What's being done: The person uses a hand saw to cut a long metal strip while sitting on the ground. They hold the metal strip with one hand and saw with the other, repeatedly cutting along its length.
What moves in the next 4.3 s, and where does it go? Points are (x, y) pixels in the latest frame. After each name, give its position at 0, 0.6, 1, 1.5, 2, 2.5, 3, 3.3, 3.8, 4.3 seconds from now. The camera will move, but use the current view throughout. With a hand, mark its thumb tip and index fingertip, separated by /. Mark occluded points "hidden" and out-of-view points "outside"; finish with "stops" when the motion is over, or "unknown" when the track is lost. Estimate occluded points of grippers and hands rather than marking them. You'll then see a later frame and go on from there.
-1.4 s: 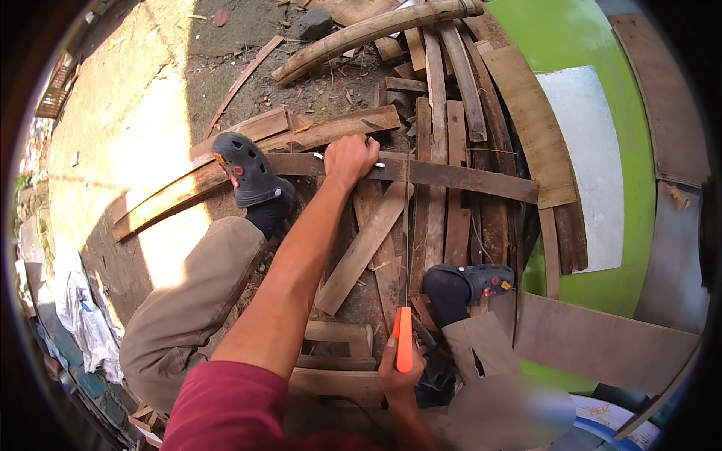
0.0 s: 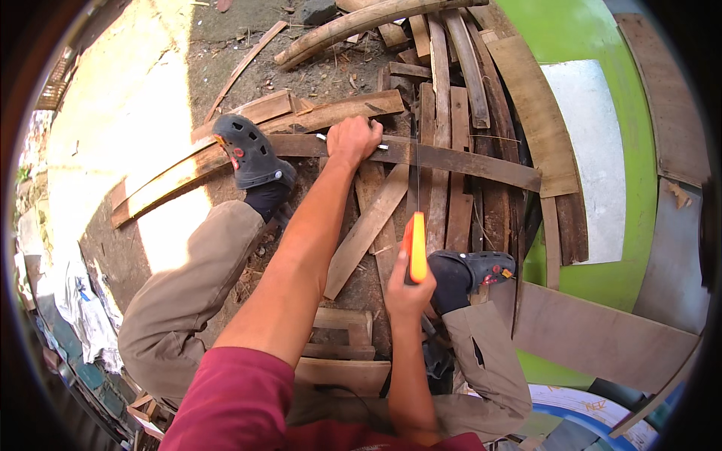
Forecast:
hand saw with orange handle: (419, 197) (414, 268) (414, 239) (415, 265) (422, 251) (424, 235) (429, 212) (422, 258) (415, 168) (420, 225)
right hand: (403, 261)/(404, 263) (403, 307)/(402, 306) (401, 293)/(402, 291) (403, 317)/(401, 316) (409, 312)/(415, 300) (414, 292)/(410, 291) (417, 270)/(414, 274) (414, 302)/(417, 294) (394, 210)/(395, 215) (401, 280)/(400, 293)

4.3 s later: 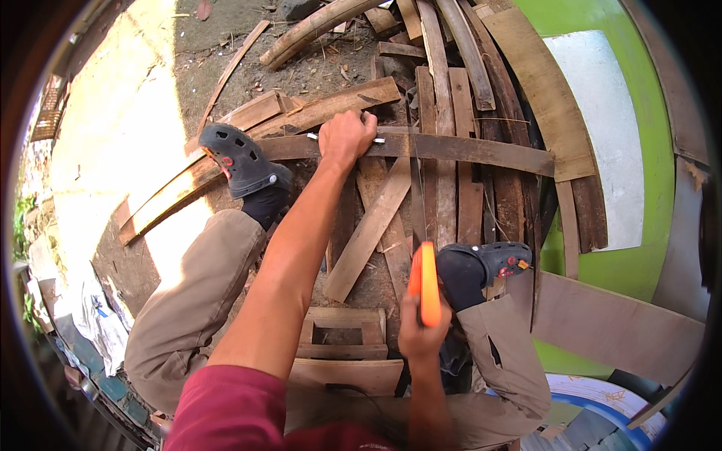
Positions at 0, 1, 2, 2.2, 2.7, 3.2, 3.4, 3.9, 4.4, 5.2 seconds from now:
hand saw with orange handle: (422, 220) (419, 164) (454, 283) (421, 273) (412, 243) (418, 257) (413, 264) (444, 261) (423, 256) (422, 268)
long dark wooden strip with small metal handle: (404, 144) (403, 141) (438, 154) (454, 158) (470, 163) (442, 165) (428, 162) (445, 181) (417, 156) (421, 155)
left hand: (368, 116)/(355, 125) (370, 113)/(357, 121) (365, 106)/(351, 112) (360, 106)/(347, 112) (383, 136)/(366, 130) (381, 157)/(369, 125) (381, 155)/(370, 124) (363, 163)/(362, 135) (365, 164)/(348, 140) (366, 152)/(343, 130)
right hand: (405, 281)/(405, 295) (400, 239)/(399, 249) (441, 366)/(445, 367) (429, 355)/(429, 361) (413, 340)/(417, 343) (398, 355)/(402, 360) (392, 360)/(395, 366) (410, 369)/(409, 372) (405, 349)/(408, 352) (410, 345)/(410, 350)

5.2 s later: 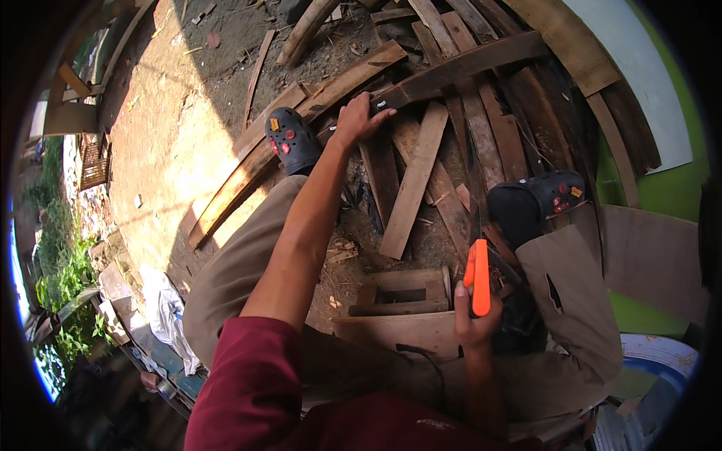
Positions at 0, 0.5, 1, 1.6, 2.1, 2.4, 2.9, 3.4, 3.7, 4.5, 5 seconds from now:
hand saw with orange handle: (476, 216) (467, 217) (466, 210) (453, 196) (451, 195) (451, 195) (451, 195) (451, 195) (451, 195) (451, 195) (447, 175)
long dark wooden strip with small metal handle: (417, 87) (435, 83) (513, 99) stops
brown wooden tool with metal head and black strap: (367, 203) (367, 203) (367, 203) (364, 210) (381, 301) (473, 376) hidden (593, 445) (584, 383) hidden hidden
left hand: (394, 112)/(369, 99) (392, 111)/(367, 98) (357, 202)/(350, 180) (371, 212)/(360, 185) (312, 221)/(348, 175) (339, 266)/(373, 232) (568, 392)/(584, 376) (600, 422)/(607, 399) (582, 373)/(601, 350) (556, 242)/(526, 186) (339, 246)/(341, 241)
right hand: (458, 287)/(461, 294) (454, 302)/(459, 308) (450, 290)/(455, 293) (418, 282)/(435, 268) (398, 315)/(424, 271) (450, 382)/(432, 354) unknown

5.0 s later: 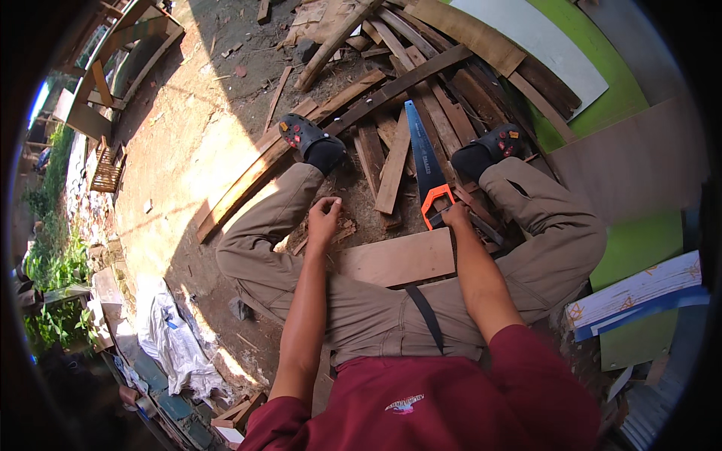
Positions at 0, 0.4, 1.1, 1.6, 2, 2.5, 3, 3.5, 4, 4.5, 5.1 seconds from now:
hand saw with orange handle: (428, 171) (424, 168) (432, 169) (440, 159) (439, 163) (442, 163) (455, 186) (442, 128) (433, 131) (436, 138) (425, 145)
long dark wooden strip with small metal handle: (391, 89) (391, 89) (391, 89) (387, 87) (385, 95) (397, 65) (400, 93) (400, 88) (400, 88) (393, 89) (404, 97)
left hand: (346, 195)/(347, 196) (354, 199)/(355, 201) (366, 157)/(360, 150) (376, 127)/(366, 106) (378, 123)/(372, 105) (370, 90)/(370, 77) (374, 113)/(376, 91) (362, 125)/(354, 113) (332, 98)/(319, 92) (368, 117)/(359, 93) (372, 111)/(371, 98)
right hand: (444, 207)/(464, 202) (435, 209)/(452, 205) (440, 177)/(442, 184) (452, 172)/(453, 182) (453, 177)/(454, 186) (453, 177)/(456, 191) (470, 212)/(470, 223) (444, 160)/(449, 160) (434, 163)/(440, 163) (431, 168)/(440, 169) (409, 178)/(423, 175)

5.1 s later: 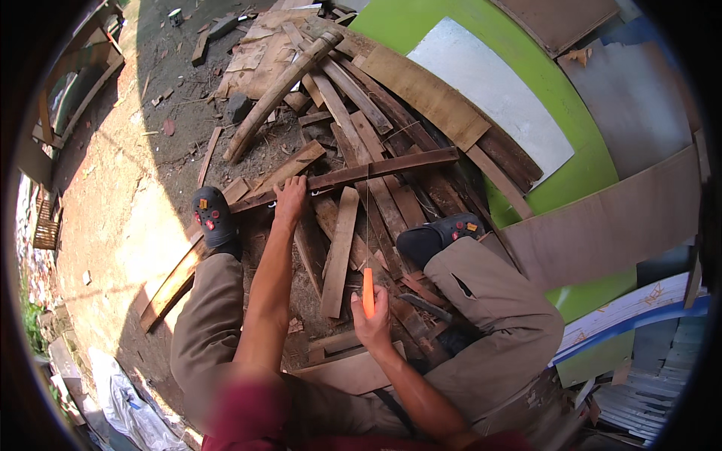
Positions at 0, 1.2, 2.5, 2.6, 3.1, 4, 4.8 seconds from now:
hand saw with orange handle: (368, 248) (364, 243) (365, 249) (365, 233) (363, 228) (374, 249) (371, 247)
left hand: (306, 194)/(304, 178) (341, 174)/(328, 167) (343, 173)/(332, 172) (343, 169)/(331, 168) (343, 169)/(330, 168) (335, 162)/(330, 169) (341, 166)/(329, 173)
right hand: (354, 297)/(368, 289) (368, 291)/(375, 283) (373, 284)/(377, 280) (372, 277)/(376, 273) (369, 269)/(373, 266) (385, 294)/(387, 290) (379, 292)/(384, 288)

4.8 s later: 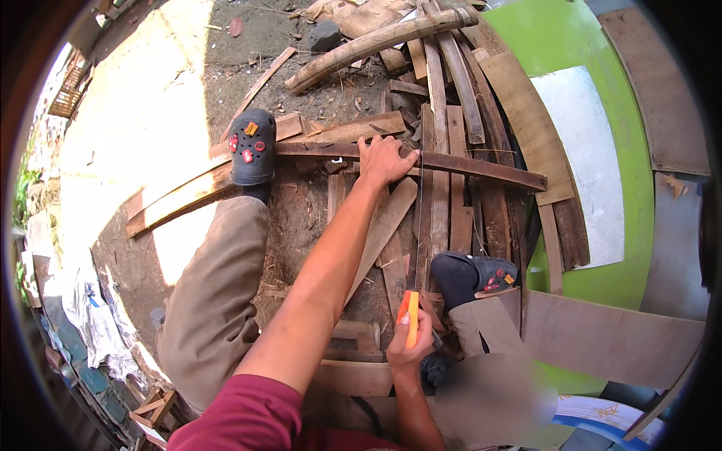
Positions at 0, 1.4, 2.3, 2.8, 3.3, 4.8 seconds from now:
hand saw with orange handle: (416, 262) (427, 172) (417, 261) (422, 214) (432, 161) (426, 157)
right hand: (405, 313)/(409, 309) (420, 216)/(422, 217) (405, 313)/(409, 308) (419, 267)/(418, 267) (424, 195)/(426, 199) (418, 207)/(418, 212)

